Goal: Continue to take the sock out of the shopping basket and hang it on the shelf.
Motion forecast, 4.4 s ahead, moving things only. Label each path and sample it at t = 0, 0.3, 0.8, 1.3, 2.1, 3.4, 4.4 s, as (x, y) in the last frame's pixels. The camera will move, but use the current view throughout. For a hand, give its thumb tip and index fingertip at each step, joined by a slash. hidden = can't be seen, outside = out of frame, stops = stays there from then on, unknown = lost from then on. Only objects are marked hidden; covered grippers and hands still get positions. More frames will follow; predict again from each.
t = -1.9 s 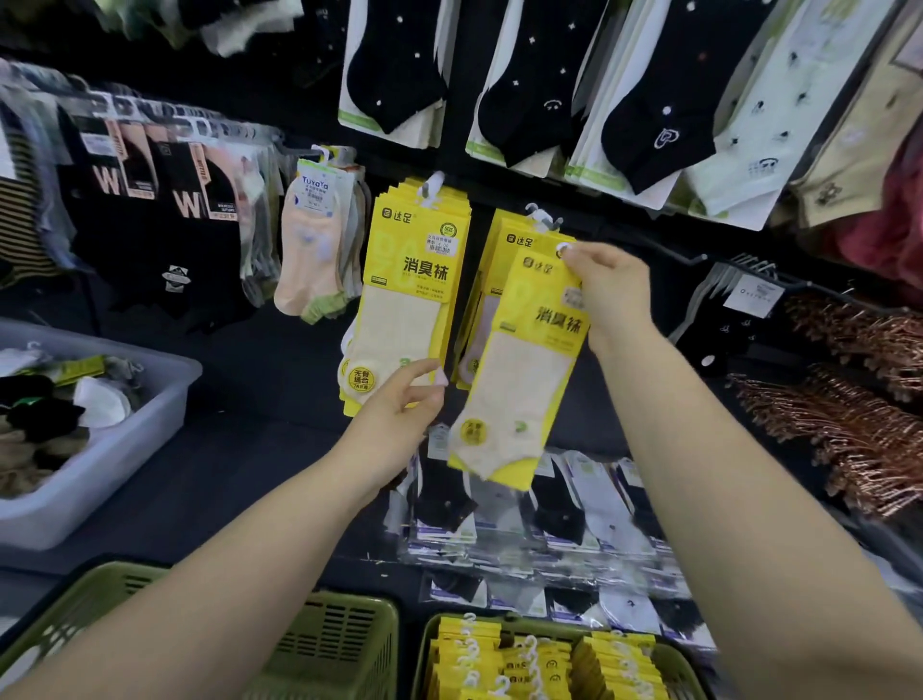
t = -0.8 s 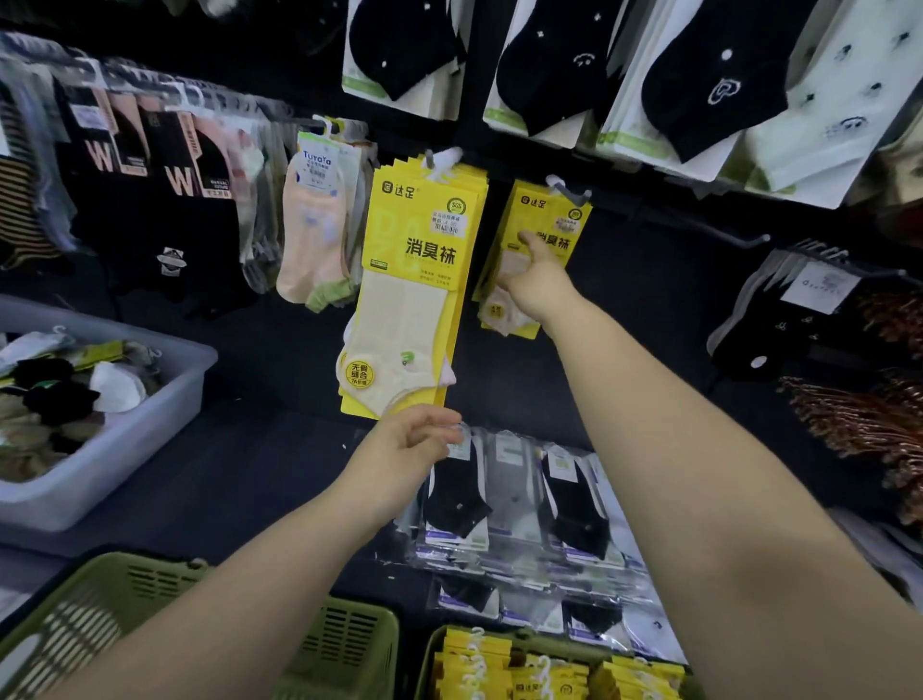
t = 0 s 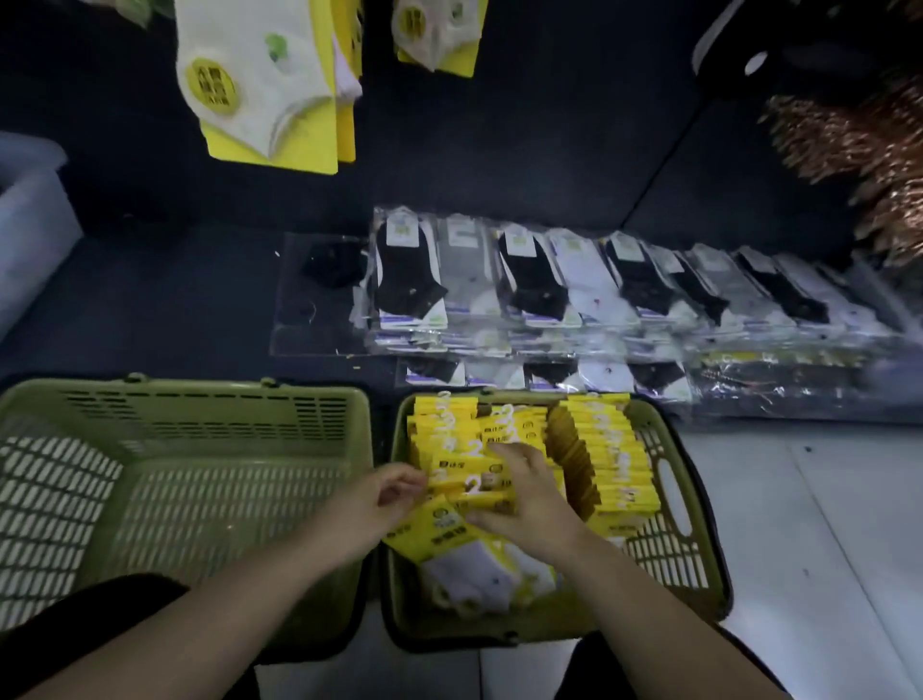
white socks with orange motif on yellow card: hidden hidden hidden hidden hidden (506, 546) (564, 378)
lilac socks on yellow card: (454, 551) (446, 550) (446, 557) (435, 561) (372, 476) hidden hidden
left hand: (409, 503)/(429, 489) (407, 533)/(430, 501) (401, 541)/(404, 473) (391, 545)/(378, 472) (354, 453)/(351, 425) (394, 475)/(374, 442) (538, 285)/(492, 254)
right hand: (466, 514)/(484, 448) (438, 554)/(461, 482) (453, 551)/(468, 498) (432, 561)/(458, 501) (469, 491)/(478, 487) (505, 526)/(533, 488) (606, 240)/(619, 182)

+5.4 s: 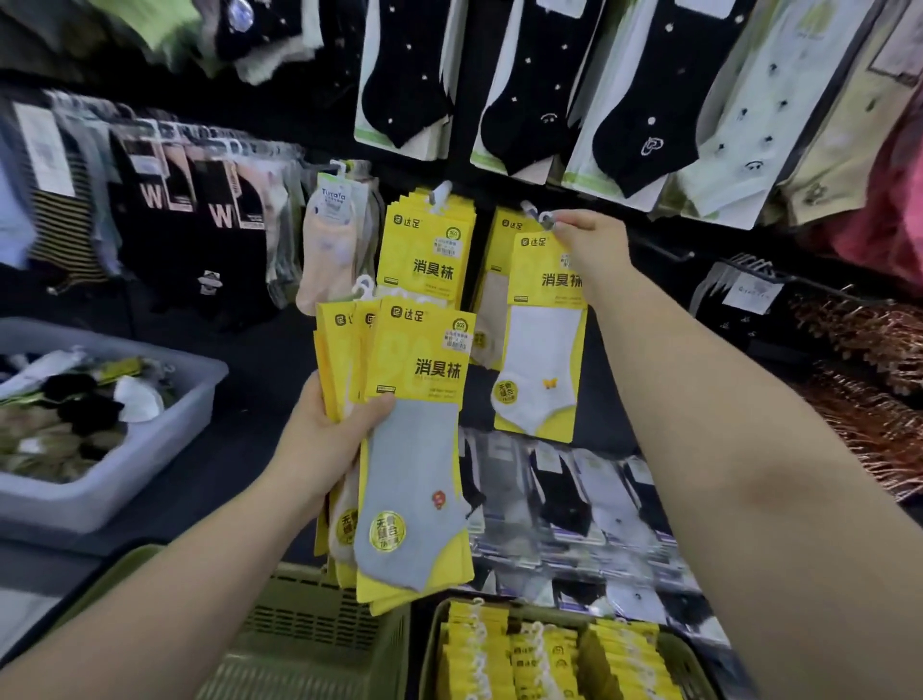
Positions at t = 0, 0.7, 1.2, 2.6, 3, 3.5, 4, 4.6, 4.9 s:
white socks with orange motif on yellow card: (541, 335) (530, 270) (530, 270) hidden hidden hidden hidden hidden hidden
grey socks on yellow card: (412, 450) (474, 428) (521, 410) (514, 300) (531, 293) (531, 293) hidden hidden hidden
lilac socks on yellow card: hidden hidden (436, 448) (436, 439) (464, 455) (526, 321) (509, 300) (495, 291) hidden
black socks on yellow card: hidden hidden hidden hidden hidden (418, 443) (439, 430) (514, 370) (524, 323)
left hand: (386, 394)/(360, 367) (445, 380)/(412, 349) (430, 400)/(390, 366) (418, 388)/(382, 356) (441, 401)/(407, 363) (394, 383)/(366, 356) (415, 366)/(387, 340) (417, 357)/(384, 332) (408, 365)/(377, 341)
right hand: (550, 223)/(542, 216) (459, 327)/(498, 297) (523, 285)/(532, 285) (563, 228)/(557, 225) (464, 330)/(468, 322) (556, 223)/(549, 232) (523, 250)/(528, 251) (561, 263)/(558, 262) (549, 225)/(544, 231)

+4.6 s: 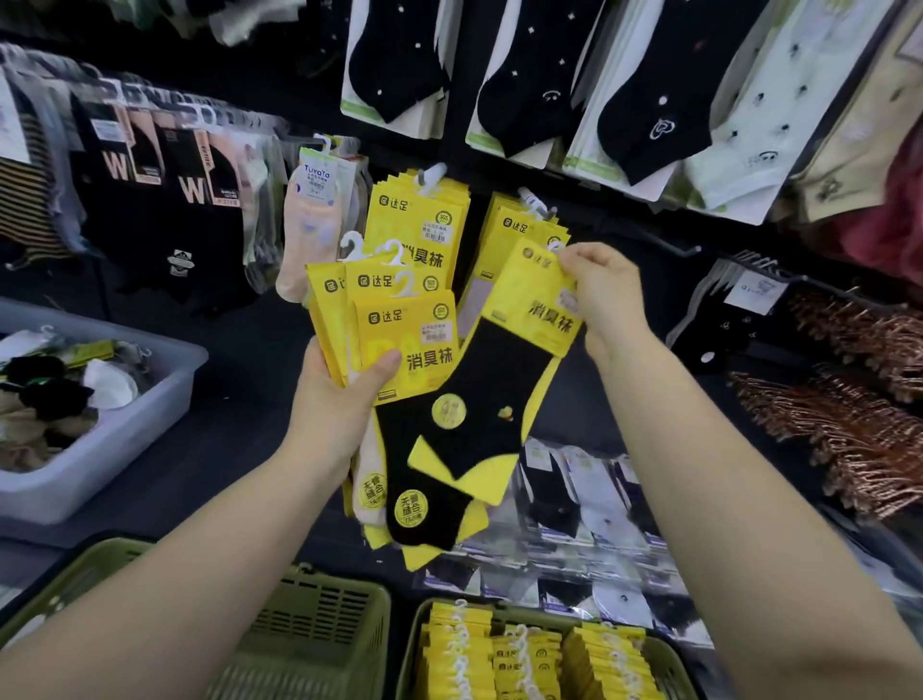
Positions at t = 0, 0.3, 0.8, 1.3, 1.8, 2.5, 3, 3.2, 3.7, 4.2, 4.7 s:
black socks on yellow card: (505, 368) (518, 318) (522, 286) (522, 286) hidden hidden hidden hidden hidden hidden hidden
black socks on yellow card: (411, 426) (411, 433) (430, 431) (522, 331) (523, 277) hidden hidden hidden hidden hidden hidden
cream socks on yellow card: hidden hidden hidden (395, 408) (421, 402) (524, 333) (498, 286) stops
lilac socks on yellow card: hidden hidden hidden hidden hidden (434, 406) (459, 411) (479, 417) (525, 353) (494, 337) (522, 322)
white socks on yellow card: hidden hidden hidden hidden hidden hidden hidden hidden (418, 392) (346, 365) (333, 369)
pale pink socks on yellow card: hidden hidden hidden hidden hidden hidden hidden hidden (376, 440) (328, 432) (313, 437)
left hand: (400, 351)/(366, 323) (390, 360)/(357, 332) (411, 358)/(381, 331) (386, 350)/(364, 335) (411, 346)/(388, 321) (410, 345)/(401, 325) (437, 352)/(424, 327) (430, 358)/(424, 335) (369, 346)/(356, 327) (293, 343)/(276, 326) (261, 358)/(245, 343)
right hand: (560, 254)/(556, 253) (548, 212)/(542, 219) (409, 306)/(441, 289) (579, 227)/(564, 226) (433, 280)/(456, 288) (543, 223)/(529, 234) (450, 301)/(469, 297) (474, 305)/(487, 286) (560, 241)/(560, 238) (559, 235)/(547, 241) (625, 248)/(611, 248)

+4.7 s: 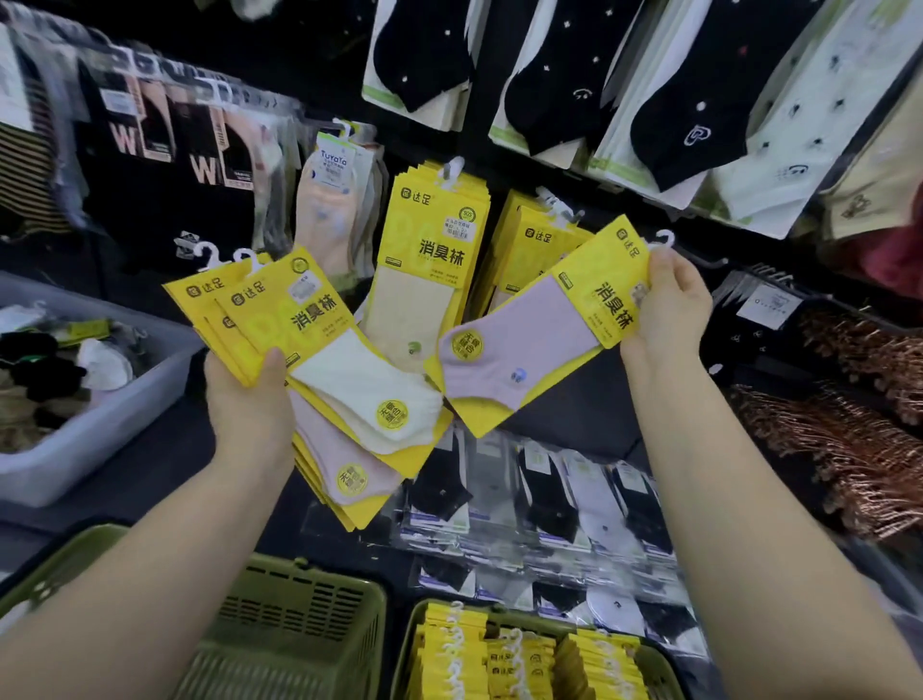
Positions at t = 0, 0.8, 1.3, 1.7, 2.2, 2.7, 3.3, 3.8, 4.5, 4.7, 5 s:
lilac socks on yellow card: (541, 326) (576, 359) (531, 342) (511, 327) (533, 341) (537, 346) (542, 353) (566, 338) (546, 334) stops
white socks on yellow card: (343, 364) (311, 388) (392, 405) (366, 411) (386, 433) (443, 450) (487, 472) (514, 449) stops
pale pink socks on yellow card: (320, 433) (285, 463) (336, 452) (322, 462) (343, 493) (405, 511) (461, 510) (472, 508) (471, 501) (470, 506) (477, 513)
left hand: (270, 350)/(254, 333) (239, 380)/(216, 359) (345, 360)/(339, 333) (313, 372)/(304, 345) (332, 397)/(318, 378) (392, 405)/(430, 402) (465, 393)/(445, 438) (478, 420)/(496, 386) (488, 388)/(475, 411) (489, 388)/(479, 411) (488, 381)/(489, 403)
right hand: (651, 256)/(638, 255) (691, 312)/(678, 307) (590, 235)/(588, 234) (561, 221)/(584, 242) (491, 446)/(475, 441) (486, 460)/(477, 481) (505, 451)/(521, 473) (524, 417)/(532, 406) (509, 404)/(506, 408) (500, 406)/(491, 405) (514, 398)/(507, 398)

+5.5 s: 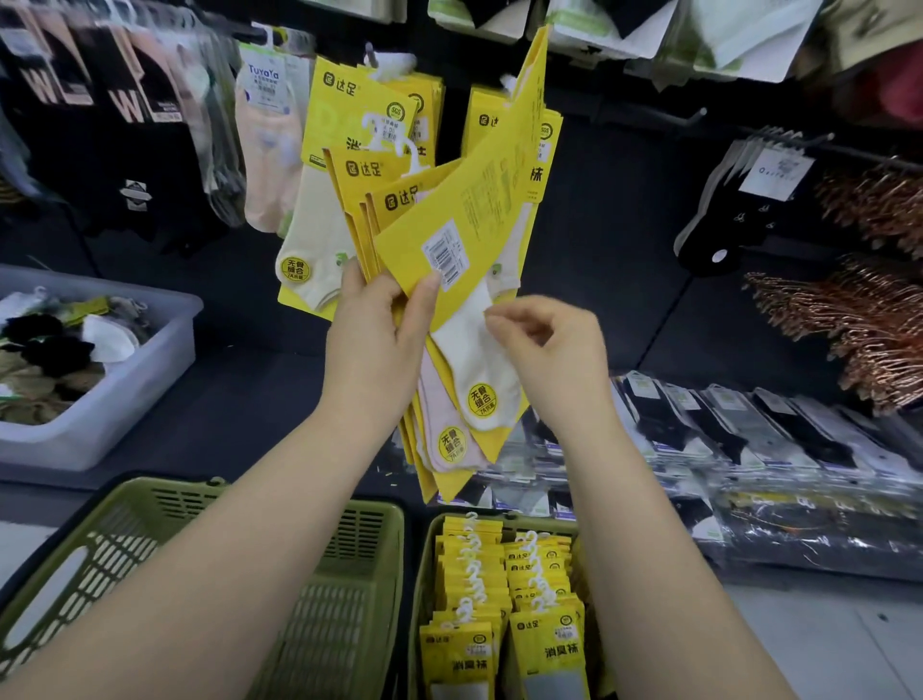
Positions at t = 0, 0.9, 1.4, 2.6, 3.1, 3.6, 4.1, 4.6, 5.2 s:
lilac socks on yellow card: (473, 209) (494, 189) (494, 189) hidden hidden hidden hidden hidden hidden
white socks on yellow card: (464, 335) (447, 359) (484, 355) (479, 204) (506, 161) hidden hidden hidden hidden
pale pink socks on yellow card: (436, 404) (372, 416) (365, 374) (371, 343) (387, 301) (482, 203) (431, 144) (431, 144) hidden
plain white socks on yellow card: hidden hidden hidden hidden (362, 278) (346, 349) (373, 341) (500, 285) (492, 219)
black no-show socks on yellow card: hidden hidden hidden (370, 211) (387, 173) (339, 201) (359, 197) (357, 316) (357, 334)
left hand: (428, 274)/(427, 307) (421, 339)/(415, 333) (412, 326)/(413, 317) (364, 312)/(328, 217) (413, 284)/(365, 216) (333, 280)/(322, 251) (364, 266)/(356, 254) (323, 261)/(348, 252) (327, 280)/(354, 267)
right hand: (491, 318)/(480, 318) (460, 274)/(483, 262) (467, 254)/(465, 234) (486, 139)/(500, 138) (446, 203)/(449, 199) (543, 93)/(535, 89) (411, 169)/(432, 177) (524, 145)/(516, 161) (529, 80)/(518, 81)

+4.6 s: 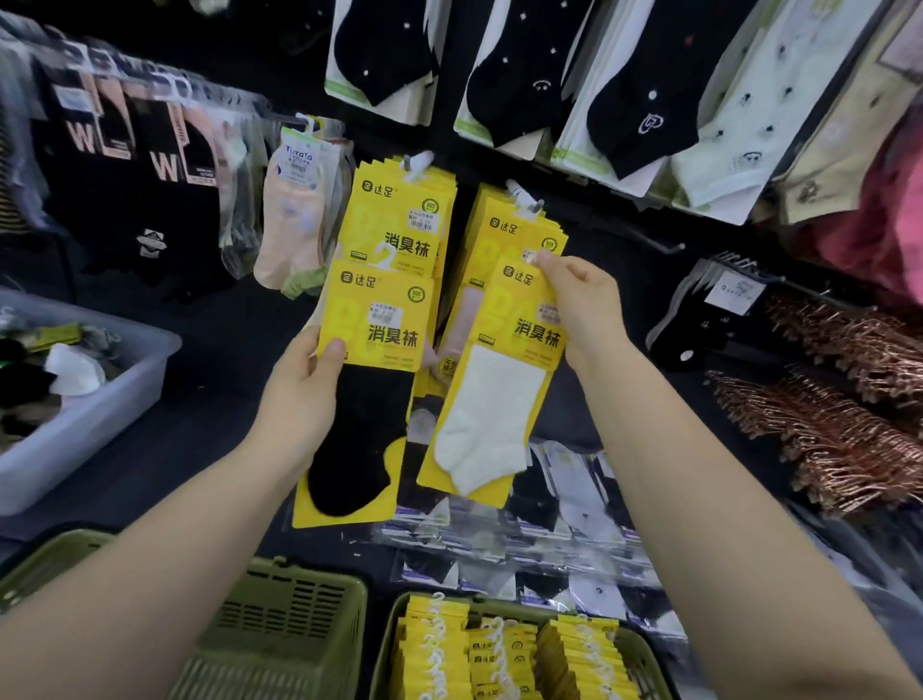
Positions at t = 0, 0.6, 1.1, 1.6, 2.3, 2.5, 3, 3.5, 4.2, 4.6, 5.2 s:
plain white socks on yellow card: (500, 375) (496, 311) (516, 268) hidden hidden hidden hidden hidden hidden hidden hidden
black no-show socks on yellow card: (363, 393) (361, 410) (430, 404) (501, 319) (495, 310) (495, 310) (495, 310) hidden hidden hidden hidden
stack of yellow sock packs: hidden hidden hidden hidden outside outside outside outside outside outside (382, 693)
left hand: (337, 335)/(363, 331) (337, 353)/(367, 345) (405, 361)/(429, 352) (427, 384)/(436, 346) (450, 463)/(473, 453) (441, 518)/(459, 512) (390, 690)/(411, 683) outside outside/(404, 666) outside/(420, 659) (367, 642)/(366, 617)
right hand: (532, 255)/(524, 267) (538, 200)/(530, 201) (454, 281)/(451, 285) (530, 219)/(532, 215) (489, 407)/(507, 392) (473, 518)/(481, 502) outside/(449, 686) outside/(454, 667) outside/(435, 691) outside/(457, 644) outside/(454, 632)

